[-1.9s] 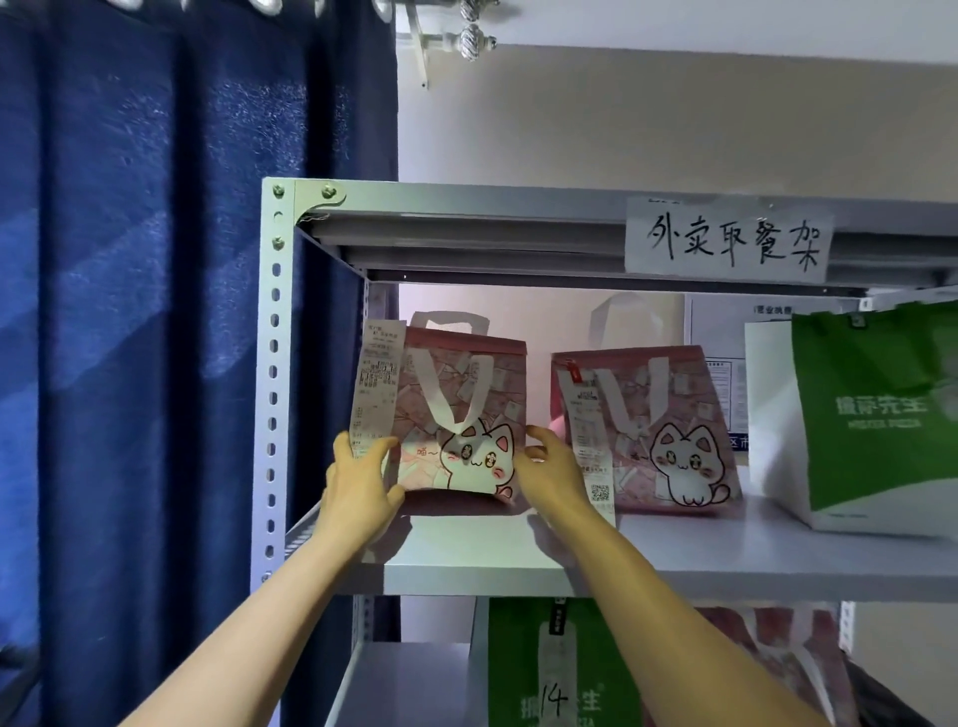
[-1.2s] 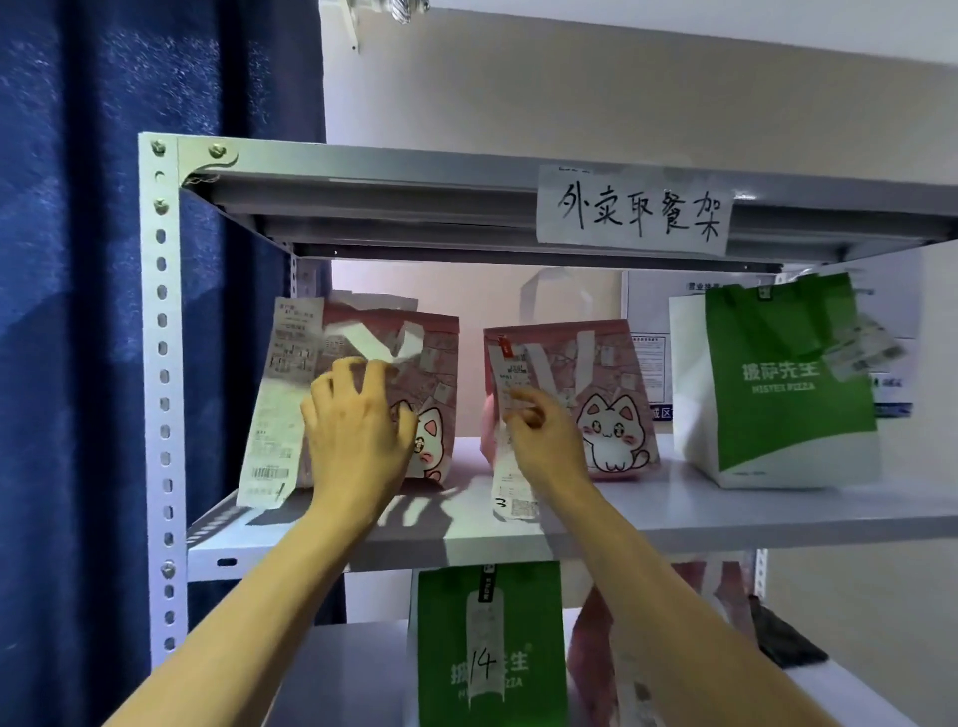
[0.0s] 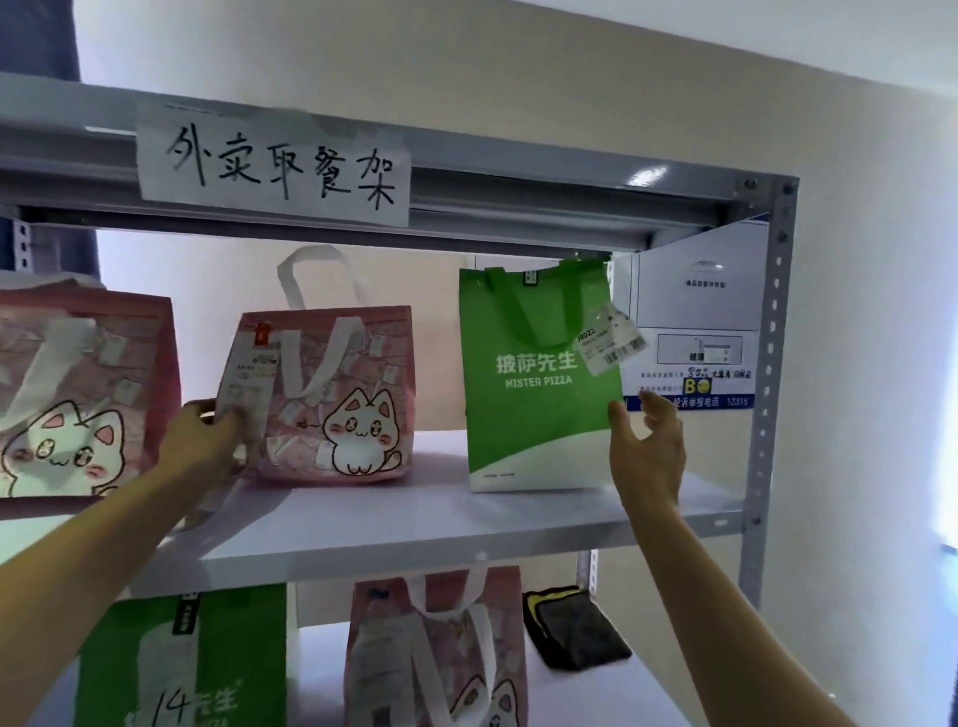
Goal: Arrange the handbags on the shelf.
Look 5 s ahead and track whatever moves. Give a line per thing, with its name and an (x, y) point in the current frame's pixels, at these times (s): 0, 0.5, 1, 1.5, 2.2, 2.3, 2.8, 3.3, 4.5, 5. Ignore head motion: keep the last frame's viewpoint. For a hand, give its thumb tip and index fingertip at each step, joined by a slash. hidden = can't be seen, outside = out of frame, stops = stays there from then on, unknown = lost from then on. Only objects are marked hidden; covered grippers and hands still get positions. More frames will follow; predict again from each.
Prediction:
pink cat bag with red tag and receipt: (322, 396) (347, 395) (450, 396) (514, 395) (545, 401) (532, 404) (532, 404) (532, 404) hidden hidden
green Mister Pizza bag with side label: (539, 376) (557, 377) (656, 378) (774, 398) (795, 412) (791, 413) (780, 468) outside outside outside
left hand: (236, 410)/(228, 411) (263, 412)/(257, 403) (364, 409)/(364, 398) (435, 407)/(443, 398) (494, 405)/(486, 399) (517, 407)/(520, 394) (657, 622)/(650, 545) outside outside outside
right hand: (616, 403)/(639, 396) (645, 399)/(631, 399) (756, 403)/(738, 398) (917, 429)/(896, 423) (946, 449)/(932, 440) (944, 457)/(927, 446) outside/(929, 542) outside outside outside

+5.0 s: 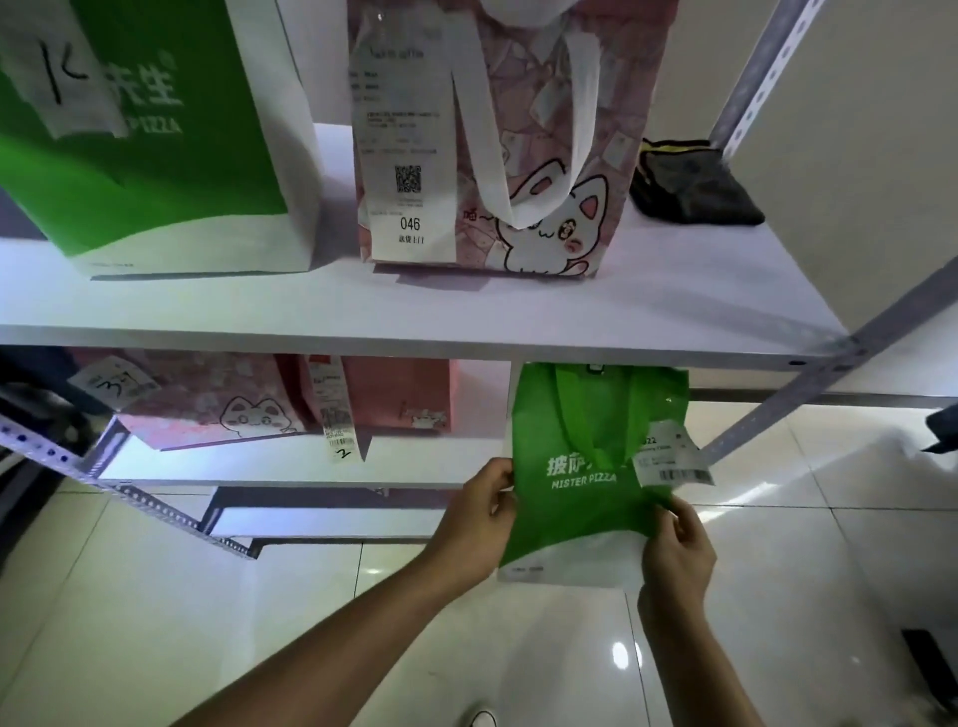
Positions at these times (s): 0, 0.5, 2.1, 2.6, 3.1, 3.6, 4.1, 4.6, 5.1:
green Mister Pizza bag with side label: (588, 472) (587, 419) (591, 394) (559, 407) stops
plain pink bag with receipt marked 2: (382, 396) (382, 396) (382, 396) (382, 396) (383, 372) (376, 407) (356, 500) (386, 658) hidden
left hand: (510, 493)/(534, 475) (527, 425)/(542, 397) (392, 462)/(400, 446) (330, 438)/(321, 416) (320, 423)/(312, 398) (306, 442)/(310, 423) (265, 521)/(271, 504) (218, 659)/(227, 628) unknown
right hand: (657, 512)/(646, 493) (650, 430)/(641, 414) (670, 553)/(669, 542) (489, 487)/(488, 473) (429, 416)/(445, 389) (441, 446)/(451, 416) (453, 545)/(458, 506) (542, 654)/(556, 599) outside

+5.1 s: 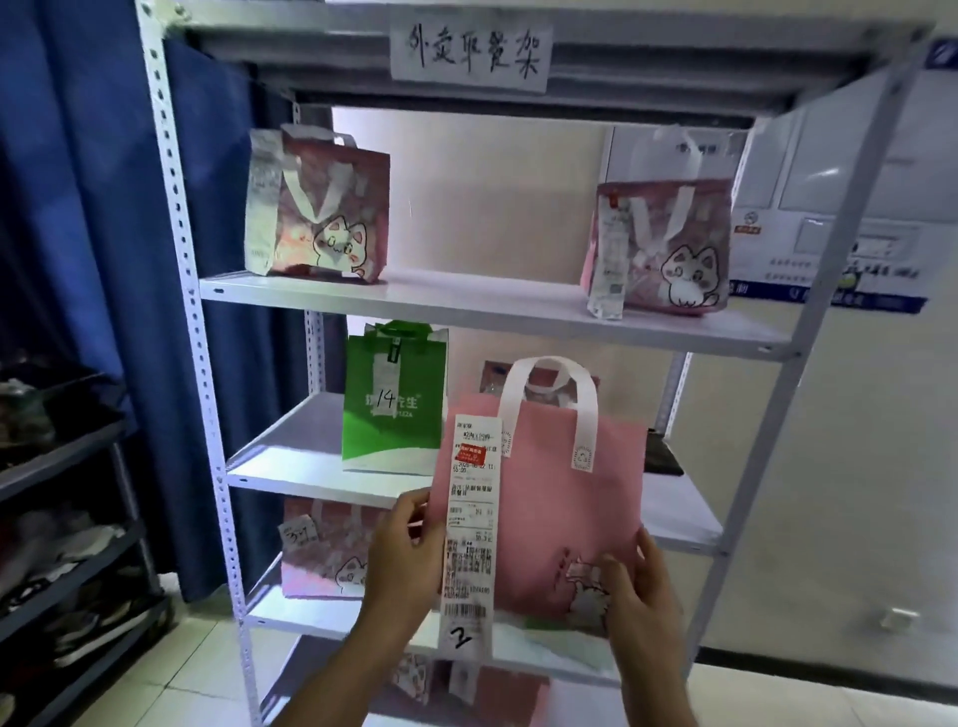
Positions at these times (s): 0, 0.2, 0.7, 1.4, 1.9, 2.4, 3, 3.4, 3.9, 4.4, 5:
plain pink bag with receipt marked 2: (539, 513) (540, 417) (499, 259) (476, 243) (492, 240) (495, 233) (495, 271) stops
left hand: (445, 498)/(447, 484) (436, 411)/(442, 397) (387, 259)/(395, 222) (400, 237)/(400, 221) (428, 247)/(426, 236) (426, 250)/(433, 249) (405, 272)/(417, 261) (403, 362)/(417, 355) (399, 477)/(416, 470) (403, 528)/(420, 521) (409, 592)/(426, 588)
right hand: (604, 551)/(627, 510) (616, 454)/(640, 411) (565, 274)/(595, 239) (513, 242)/(538, 223) (539, 246)/(550, 229) (546, 247)/(548, 239) (538, 262)/(545, 249) (521, 356)/(519, 340) (483, 476)/(478, 462) (474, 521)/(466, 506) (472, 584)/(459, 567)

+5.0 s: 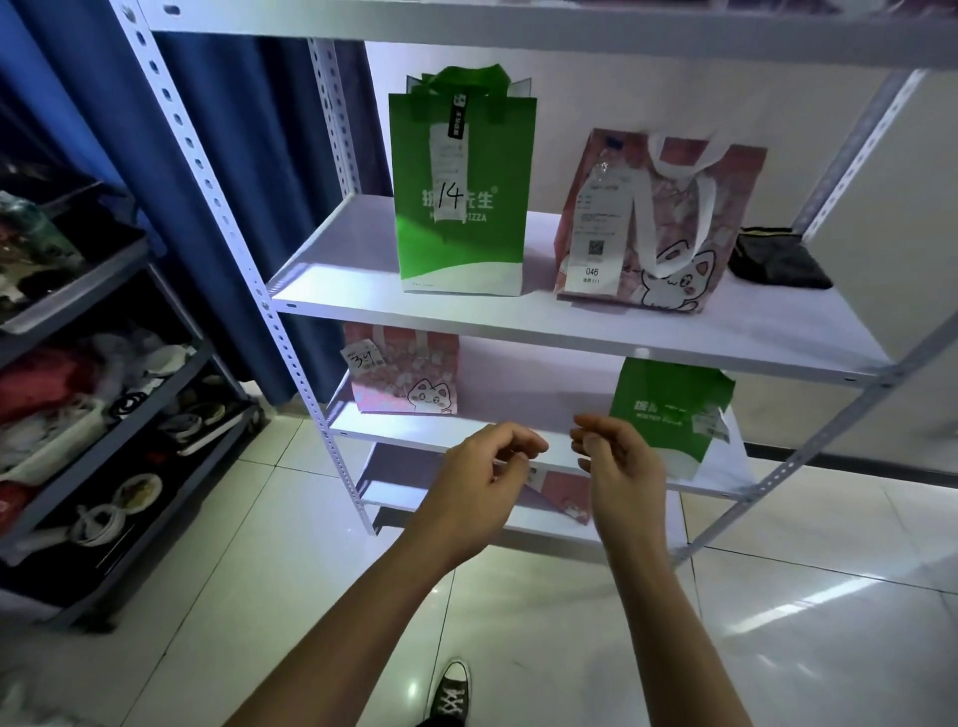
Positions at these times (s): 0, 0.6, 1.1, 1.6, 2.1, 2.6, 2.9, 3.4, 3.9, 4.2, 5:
green Mister Pizza bag marked 14: (461, 195) (461, 195) (461, 195) (461, 195) (461, 195) (461, 195) (435, 188) (372, 183) (365, 192) stops
left hand: (525, 452)/(547, 448) (558, 466)/(586, 468) (528, 444)/(555, 442) (451, 369)/(469, 365) (399, 333)/(415, 325) (393, 258)/(384, 222) (388, 252)/(387, 222) (327, 241)/(321, 215) (326, 241)/(316, 208) (432, 260)/(437, 235) (577, 263)/(576, 238)
right hand: (596, 437)/(580, 419) (642, 453)/(627, 438) (612, 437)/(596, 424) (525, 363)/(511, 352) (463, 330)/(448, 319) (495, 264)/(526, 238) (454, 242)/(485, 214) (392, 238)/(411, 207) (415, 248)/(431, 215) (508, 268)/(506, 251) (699, 264)/(728, 246)

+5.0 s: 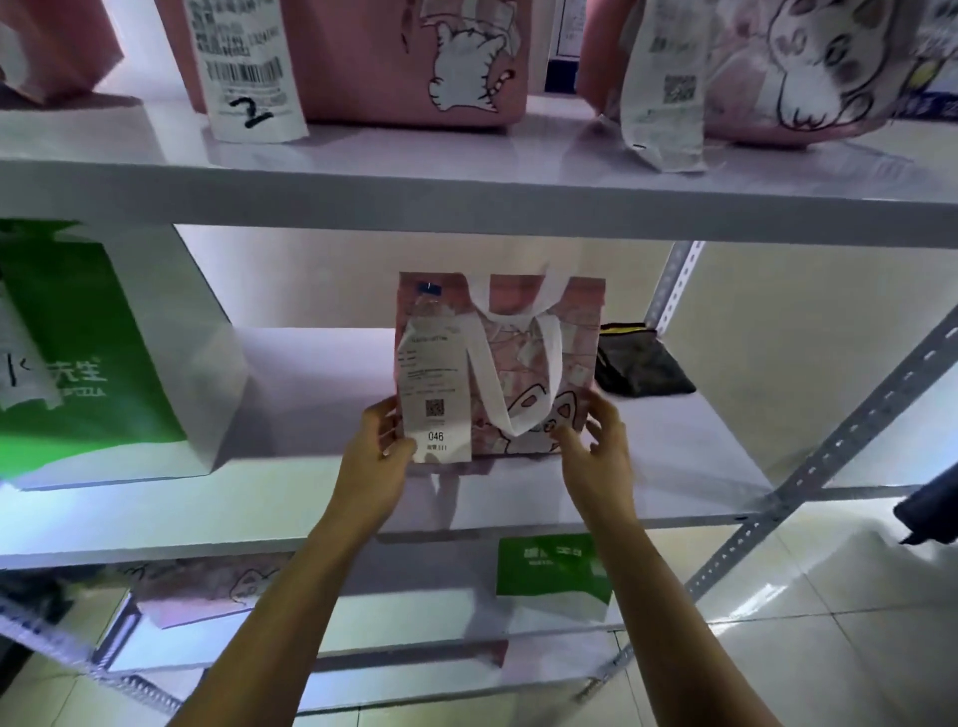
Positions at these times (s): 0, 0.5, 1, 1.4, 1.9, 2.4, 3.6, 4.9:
pink cat bag with receipt 046: (497, 366) (581, 360) (586, 357) (578, 364) stops
pink cat bag with label 39: (207, 588) (207, 588) (207, 588) (207, 588) (207, 588) (207, 588) (201, 706) (270, 500)
left hand: (411, 435)/(407, 400) (505, 427)/(496, 383) (476, 463)/(487, 439) (428, 549)/(446, 524) (256, 723)/(280, 684) (138, 716)/(155, 673) outside (100, 596)/(88, 522)
right hand: (560, 418)/(589, 389) (657, 406)/(669, 390) (639, 443)/(645, 426) (539, 512)/(531, 497) (367, 647)/(351, 637) (291, 638)/(278, 619) (281, 714)/(281, 688) (400, 542)/(431, 473)

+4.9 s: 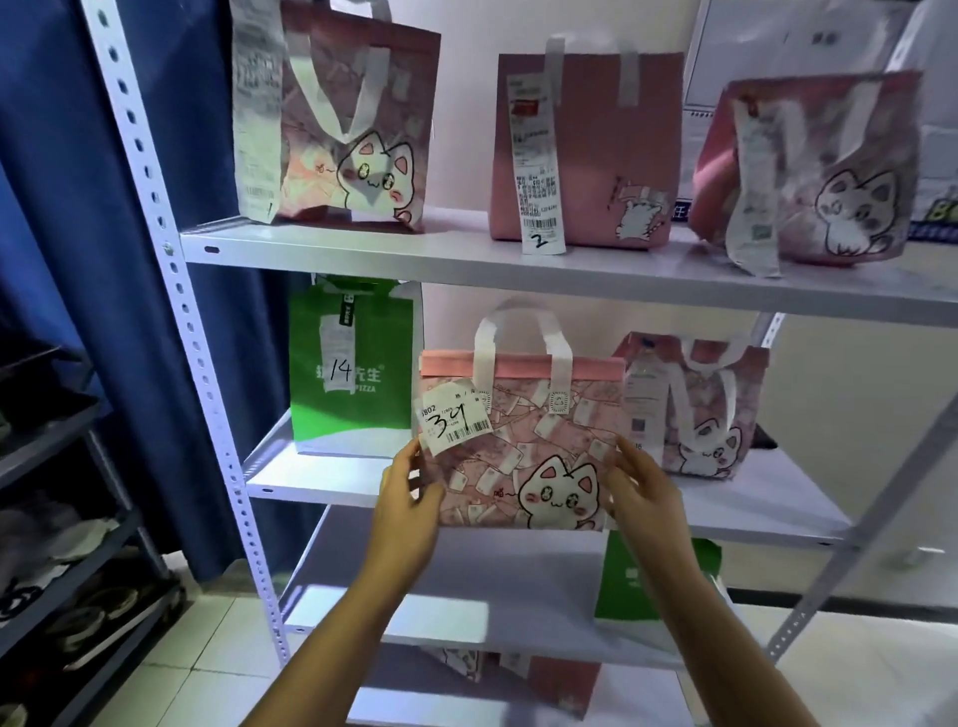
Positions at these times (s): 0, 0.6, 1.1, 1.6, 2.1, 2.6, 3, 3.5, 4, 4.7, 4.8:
green Mister Pizza bag with side label: (636, 588) (636, 588) (636, 588) (636, 588) (636, 588) (636, 588) (636, 588) (636, 588) (667, 554) (657, 597) (657, 597)
pink cat bag with label 39: (518, 442) (520, 401) (516, 387) (516, 390) (516, 390) (516, 390) (516, 390) hidden hidden hidden hidden
left hand: (439, 475)/(432, 437) (452, 433)/(448, 395) (464, 413)/(464, 393) (470, 436)/(455, 409) (577, 576)/(585, 547) (601, 671)/(615, 644) (583, 717)/(599, 692) (610, 626)/(599, 586) (626, 624)/(613, 578) (585, 726)/(600, 702) outside/(588, 713)
right hand: (601, 467)/(611, 438) (559, 435)/(581, 409) (552, 423)/(567, 412) (601, 484)/(618, 457) (694, 619)/(692, 591) (702, 695)/(693, 664) (684, 719)/(676, 686) (693, 656)/(711, 620) (690, 624)/(705, 590) (648, 709)/(653, 681) (635, 724)/(637, 696)

